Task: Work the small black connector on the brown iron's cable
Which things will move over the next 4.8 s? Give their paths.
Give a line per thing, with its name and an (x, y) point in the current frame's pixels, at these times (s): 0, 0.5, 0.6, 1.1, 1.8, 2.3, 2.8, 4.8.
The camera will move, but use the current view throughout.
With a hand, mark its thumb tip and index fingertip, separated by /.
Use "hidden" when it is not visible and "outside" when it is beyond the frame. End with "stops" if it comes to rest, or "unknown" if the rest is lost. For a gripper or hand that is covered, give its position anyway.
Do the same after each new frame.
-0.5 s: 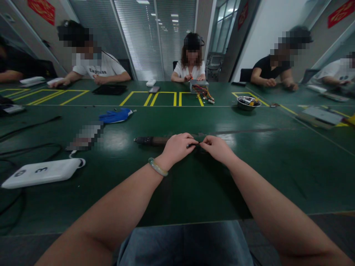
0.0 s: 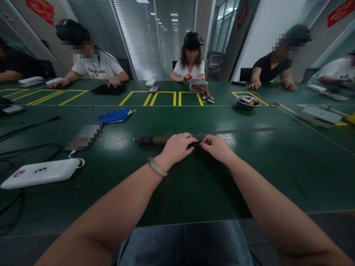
brown and black iron with cable: (165, 141) (165, 141) (166, 141) (165, 141) (164, 141) (165, 141) (165, 141) (320, 151)
left hand: (194, 147)/(197, 142) (194, 147)/(196, 143) (194, 147)/(196, 143) (194, 146)/(195, 143) (194, 147)/(196, 144) (194, 147)/(196, 144) (195, 146)/(199, 138) (196, 156)/(207, 150)

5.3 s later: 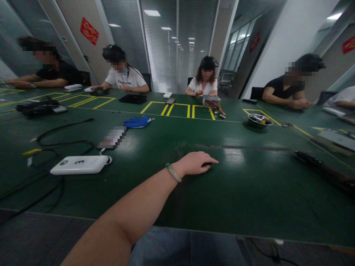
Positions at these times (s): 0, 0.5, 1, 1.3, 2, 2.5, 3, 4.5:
brown and black iron with cable: (328, 173) (267, 147) (218, 140) (192, 152) (192, 146) (200, 148) (204, 149) (204, 151)
left hand: (211, 167)/(220, 163) (211, 168)/(220, 163) (201, 152)/(208, 136) (199, 156)/(210, 141) (200, 153)/(201, 144) (205, 157)/(205, 146) (211, 161)/(216, 155) (213, 164)/(215, 161)

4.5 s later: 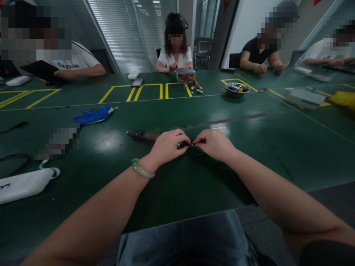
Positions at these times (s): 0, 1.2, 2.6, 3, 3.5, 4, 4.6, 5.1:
right hand: (197, 144)/(195, 145) (197, 145)/(193, 145) (193, 145)/(199, 141) (192, 144)/(198, 141) (194, 145)/(194, 145) (193, 146)/(197, 142) stops

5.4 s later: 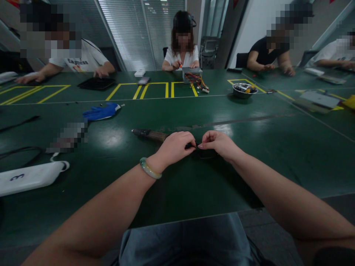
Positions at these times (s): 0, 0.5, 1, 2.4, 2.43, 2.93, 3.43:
right hand: (198, 148)/(203, 143) (201, 146)/(206, 143) (207, 147)/(202, 150) (198, 148)/(203, 143) (197, 148)/(202, 143) (196, 147)/(195, 140) (202, 142)/(204, 136)

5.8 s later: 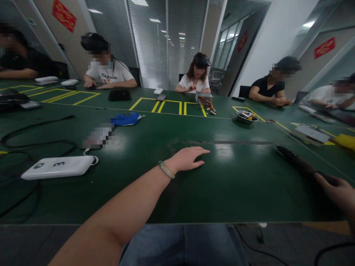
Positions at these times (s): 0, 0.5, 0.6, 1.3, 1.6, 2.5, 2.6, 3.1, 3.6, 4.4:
brown and black iron with cable: hidden (284, 150) (276, 147) (246, 141) (212, 135) (176, 143) (176, 143) (171, 145) stops
left hand: (204, 163)/(211, 152) (206, 163)/(213, 152) (206, 163)/(213, 152) (206, 163)/(212, 153) (206, 157)/(212, 147) (202, 151)/(201, 141) (200, 150)/(201, 141) (193, 152)/(195, 145) (197, 159)/(199, 150) (198, 156)/(199, 153)

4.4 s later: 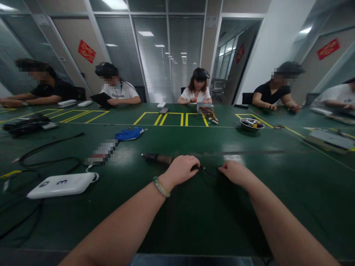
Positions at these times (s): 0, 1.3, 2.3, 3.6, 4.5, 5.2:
right hand: (221, 169)/(223, 173) (199, 180)/(200, 180) (203, 171)/(206, 172) stops

